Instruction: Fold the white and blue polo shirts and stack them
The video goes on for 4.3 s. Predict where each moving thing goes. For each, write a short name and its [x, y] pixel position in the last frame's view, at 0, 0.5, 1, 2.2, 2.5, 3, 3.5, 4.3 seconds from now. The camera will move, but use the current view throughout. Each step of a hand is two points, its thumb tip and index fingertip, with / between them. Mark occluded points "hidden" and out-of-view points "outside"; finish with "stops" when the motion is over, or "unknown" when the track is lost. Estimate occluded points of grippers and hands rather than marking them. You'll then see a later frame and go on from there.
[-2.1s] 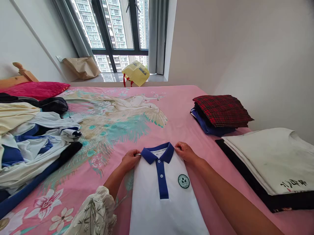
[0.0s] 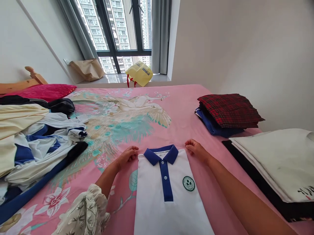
left hand: [138, 152]/[139, 151] [140, 155]/[138, 152] [132, 161]/[136, 157] [142, 156]/[141, 159] [142, 163]/[137, 170] [145, 181]/[139, 189] unknown
right hand: [186, 146]/[186, 146] [186, 151]/[186, 153] [192, 156]/[185, 150] [187, 155]/[190, 161] [188, 158]/[192, 164] [191, 176]/[196, 181] [206, 221]/[213, 228] [182, 234]/[181, 205]

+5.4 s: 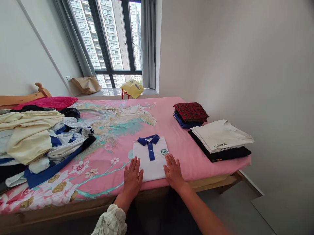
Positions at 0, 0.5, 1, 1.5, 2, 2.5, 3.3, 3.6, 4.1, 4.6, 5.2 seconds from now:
left hand: [139, 171]/[138, 160] [144, 154]/[140, 148] [141, 148]/[137, 142] [147, 156]/[142, 149] [141, 176]/[135, 164] outside/[149, 230] [149, 214]/[148, 213] [145, 184]/[147, 184] [141, 179]/[142, 179] [144, 183]/[141, 171] [131, 215]/[134, 209]
right hand: [167, 166]/[166, 156] [159, 153]/[161, 146] [158, 147]/[160, 142] [157, 154]/[162, 147] [161, 170]/[168, 158] [176, 215]/[178, 199] [168, 207]/[167, 205] [165, 178]/[164, 180] [171, 174]/[169, 175] [159, 179]/[161, 166] [180, 196]/[177, 193]

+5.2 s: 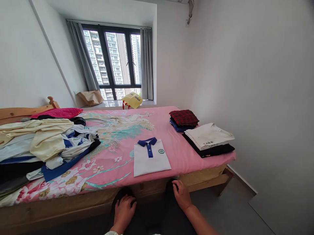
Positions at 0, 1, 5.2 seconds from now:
white polo shirt with blue collar and green badge: [151, 156] [151, 156] [178, 159]
left hand: [133, 203]/[136, 199] [136, 169]/[136, 168] [164, 167]/[164, 162]
right hand: [174, 183]/[172, 182] [167, 165]/[168, 167] unknown

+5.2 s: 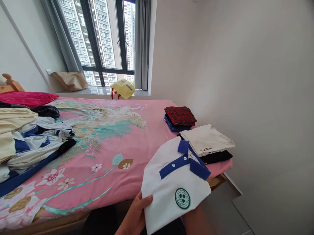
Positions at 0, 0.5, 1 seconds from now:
white polo shirt with blue collar and green badge: [173, 181] [161, 176] [152, 168]
left hand: [154, 196]/[154, 181] [147, 184]/[143, 175] [144, 179]/[140, 174]

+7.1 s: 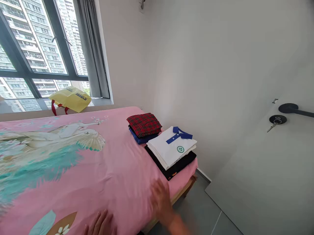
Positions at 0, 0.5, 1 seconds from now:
right hand: [152, 195]/[152, 184] [171, 168]/[168, 162] [170, 165]/[167, 162]

